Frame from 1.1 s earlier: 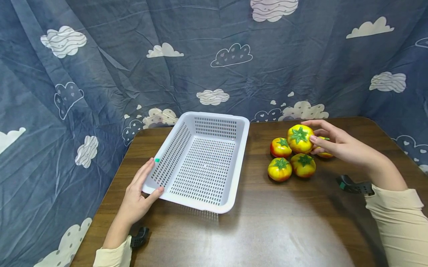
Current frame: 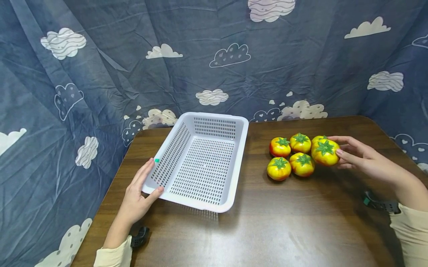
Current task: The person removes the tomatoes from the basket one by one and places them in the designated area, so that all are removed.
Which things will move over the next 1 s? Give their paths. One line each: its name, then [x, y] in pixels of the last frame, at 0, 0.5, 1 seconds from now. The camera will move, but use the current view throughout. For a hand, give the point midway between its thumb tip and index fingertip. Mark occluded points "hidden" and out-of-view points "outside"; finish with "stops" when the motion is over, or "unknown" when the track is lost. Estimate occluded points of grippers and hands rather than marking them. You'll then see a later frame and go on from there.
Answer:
yellow-red tomato with green stem: [326, 152] [332, 162] hidden
right hand: [336, 146] [342, 155] unknown

